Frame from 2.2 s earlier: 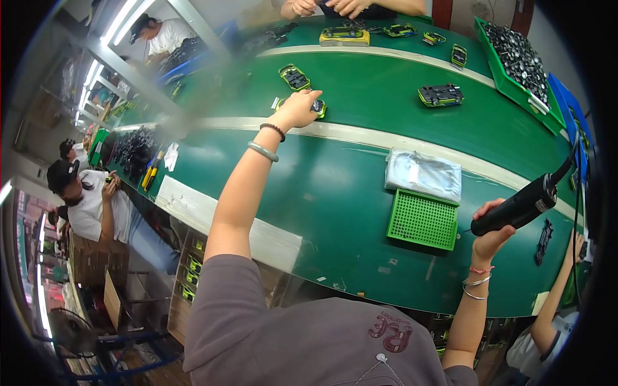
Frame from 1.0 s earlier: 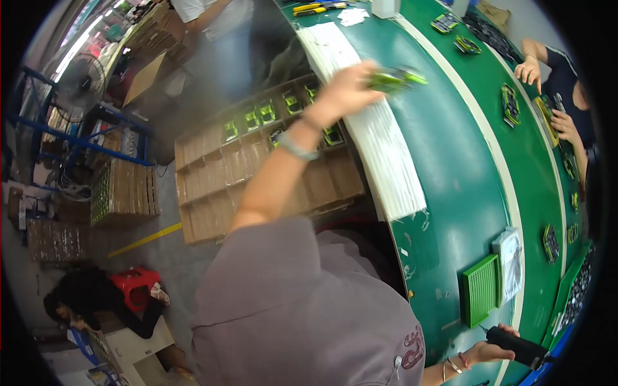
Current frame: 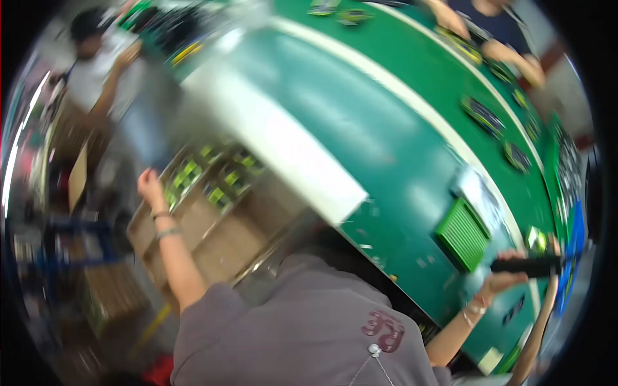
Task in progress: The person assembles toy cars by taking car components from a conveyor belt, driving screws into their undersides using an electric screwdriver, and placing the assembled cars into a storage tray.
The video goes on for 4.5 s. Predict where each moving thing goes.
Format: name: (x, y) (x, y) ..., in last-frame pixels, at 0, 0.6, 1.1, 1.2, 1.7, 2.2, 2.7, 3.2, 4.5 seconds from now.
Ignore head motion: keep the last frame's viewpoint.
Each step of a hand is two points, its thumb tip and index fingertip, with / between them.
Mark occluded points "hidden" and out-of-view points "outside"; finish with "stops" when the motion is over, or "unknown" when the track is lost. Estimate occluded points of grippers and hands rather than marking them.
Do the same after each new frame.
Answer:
black electric screwdriver: (527, 265) (524, 277) (525, 278) (526, 277) (528, 278) (526, 299) (518, 277) (520, 261) (559, 255)
lime green and black toy car: (483, 116) (483, 116) (488, 126) (495, 128) (483, 203) (485, 202) (487, 205) (488, 204) (492, 210)
left hand: (148, 170)/(145, 169) (461, 130)/(469, 120) (484, 133)/(494, 123) (490, 137)/(499, 126) (476, 209)/(492, 204) (477, 207)/(493, 203) (479, 211)/(494, 206) (478, 210)/(494, 206) (485, 220)/(499, 211)
right hand: (527, 284)/(514, 255) (519, 295)/(509, 264) (518, 295)/(508, 262) (519, 294)/(509, 260) (520, 298)/(509, 262) (508, 339)/(517, 271) (504, 312)/(496, 248) (505, 290)/(486, 235) (549, 292)/(545, 225)

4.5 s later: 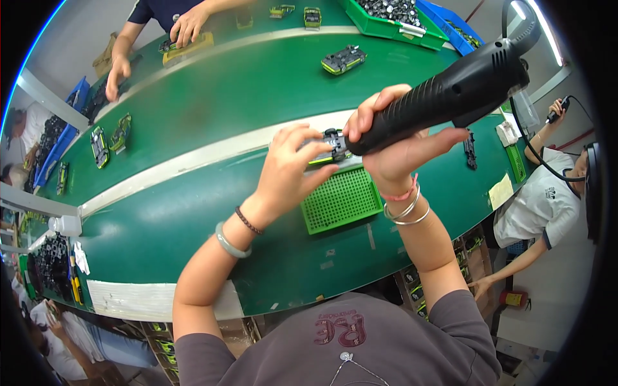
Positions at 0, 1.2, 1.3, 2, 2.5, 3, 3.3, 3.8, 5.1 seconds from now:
black electric screwdriver: (436, 99) (421, 84) (418, 83) (381, 81) (428, 168) (415, 184) (411, 181) (419, 113) (285, 74)
lime green and black toy car: (326, 149) (322, 149) (322, 149) (323, 149) (319, 149) (320, 149) (320, 148) (302, 151) (308, 151)
left hand: (328, 168)/(328, 146) (311, 172)/(319, 145) (310, 169)/(319, 144) (310, 169)/(321, 145) (308, 164)/(320, 140) unknown
right hand: (473, 144)/(378, 102) (448, 118)/(376, 96) (439, 114)/(371, 95) (398, 90)/(349, 106) (462, 208)/(373, 173) (438, 229)/(361, 189) (423, 228)/(350, 193) (470, 171)/(346, 118) (301, 97)/(270, 121)

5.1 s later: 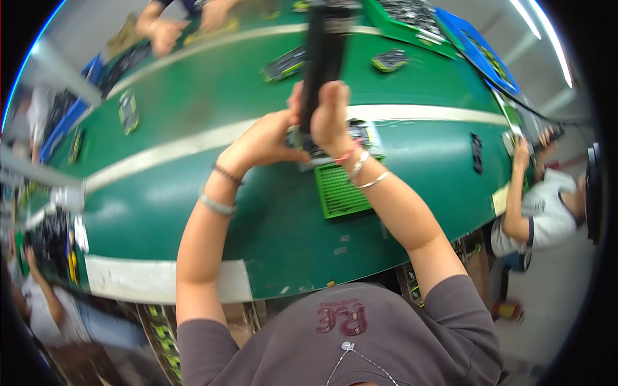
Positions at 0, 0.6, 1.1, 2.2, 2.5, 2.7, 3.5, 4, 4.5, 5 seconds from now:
black electric screwdriver: (324, 60) (440, 133) (453, 139) (451, 135) (446, 125) (452, 120) (448, 123) (451, 138) (452, 142) (457, 137)
lime green and black toy car: (333, 137) (322, 127) (215, 95) (177, 119) (115, 245) (123, 321) (212, 366) hidden hidden hidden
lime green and black toy car: (285, 65) (285, 65) (285, 65) (285, 65) (285, 65) (285, 65) (285, 65) (285, 65) (319, 62) (328, 134)
left hand: (306, 158)/(305, 127) (294, 138)/(293, 104) (223, 110)/(225, 83) (173, 138)/(166, 122) (120, 254)/(106, 246) (134, 331)/(123, 330) (198, 356)/(199, 360) (187, 167)/(181, 155) (321, 76)/(317, 57) (329, 149)/(332, 124)
right hand: (341, 82)/(302, 104) (441, 161)/(418, 144) (456, 159)/(425, 142) (456, 148)/(429, 136) (458, 135)/(430, 122) (466, 128)/(435, 113) (463, 131)/(434, 122) (460, 160)/(426, 139) (460, 166)/(423, 145) (465, 162)/(425, 143)

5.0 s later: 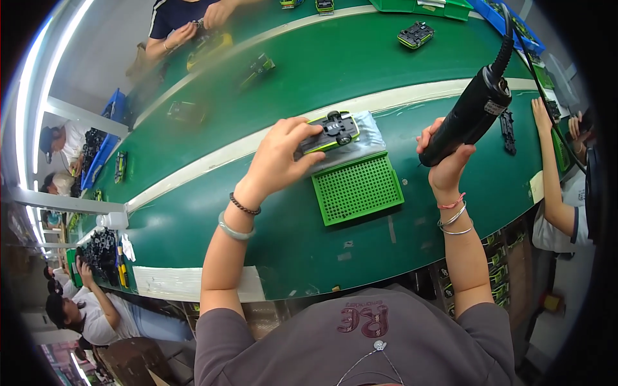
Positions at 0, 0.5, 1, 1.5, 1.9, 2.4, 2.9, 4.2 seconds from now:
black electric screwdriver: (465, 118) (490, 161) (417, 169) (405, 168) (459, 87) (413, 57) (384, 59) (426, 184)
left hand: (320, 154)/(318, 128) (330, 157)/(331, 132) stops
right hand: (476, 151)/(431, 130) (512, 216)/(442, 146) (455, 218)/(363, 178) (424, 225)/(348, 183) (512, 146)/(398, 83) (450, 89)/(373, 76) (411, 70)/(358, 88) (451, 240)/(364, 188)

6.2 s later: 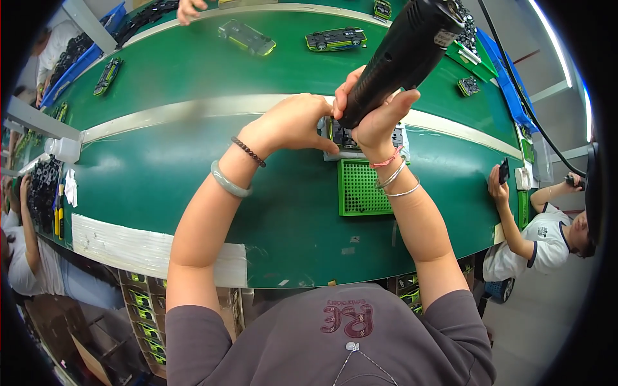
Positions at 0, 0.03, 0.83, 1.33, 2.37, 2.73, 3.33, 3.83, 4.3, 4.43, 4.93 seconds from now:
black electric screwdriver: (399, 60) (399, 60) (459, 67) (465, 150) (474, 157) (458, 141) (444, 127) (425, 155) stops
lime green and black toy car: (357, 136) (357, 135) (349, 134) (345, 120) (280, 70) (348, 75) (222, 71) (302, 85) (391, 170) (389, 177) (391, 176)
left hand: (334, 151)/(335, 119) (335, 151)/(335, 119) (323, 151)/(334, 113) (318, 135)/(323, 98) (285, 71)/(289, 50) (353, 76)/(354, 62) (209, 82)/(220, 61) (290, 73)/(296, 59) (381, 148)/(385, 145) (376, 152)/(379, 149) (383, 162)/(384, 149)
right hand: (424, 98)/(348, 84) (426, 97)/(349, 84) (481, 141)/(404, 85) (469, 182)/(439, 156) (474, 182)/(444, 159) (461, 174)/(435, 150) (442, 145)/(440, 153) (417, 151)/(432, 154) (413, 171)/(409, 144) (409, 179)/(414, 156) (411, 175)/(409, 154)

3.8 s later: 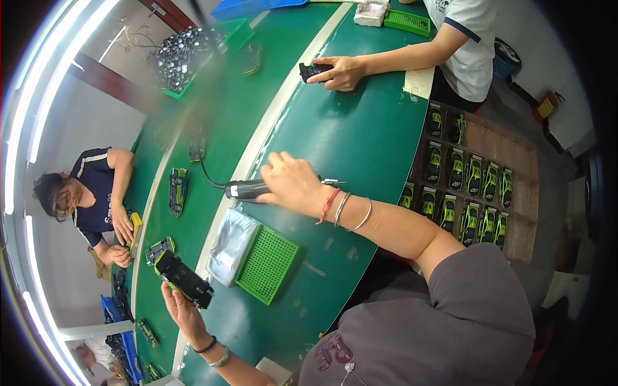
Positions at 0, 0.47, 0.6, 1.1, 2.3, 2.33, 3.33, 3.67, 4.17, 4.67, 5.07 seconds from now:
lime green and black toy car: (183, 279) (244, 265) (247, 270) (247, 269) (251, 259) (249, 258) (213, 263) (207, 268) (210, 265) (175, 310) outside
left hand: (171, 290)/(167, 273) (220, 273)/(231, 252) (224, 275)/(233, 257) (232, 273)/(233, 254) (245, 259)/(239, 249) (243, 258)/(238, 248) (188, 266)/(206, 247) (178, 274)/(198, 249) (180, 273)/(199, 246) (186, 303)/(180, 296) outside
right hand: (261, 200)/(273, 177) (239, 263)/(234, 231) (243, 270)/(239, 240) (242, 264)/(238, 242) (253, 259)/(246, 241) (252, 259)/(244, 238) (297, 304)/(250, 276) (288, 310)/(249, 276) (271, 291)/(248, 273) (264, 254)/(262, 240) (254, 213)/(254, 201)

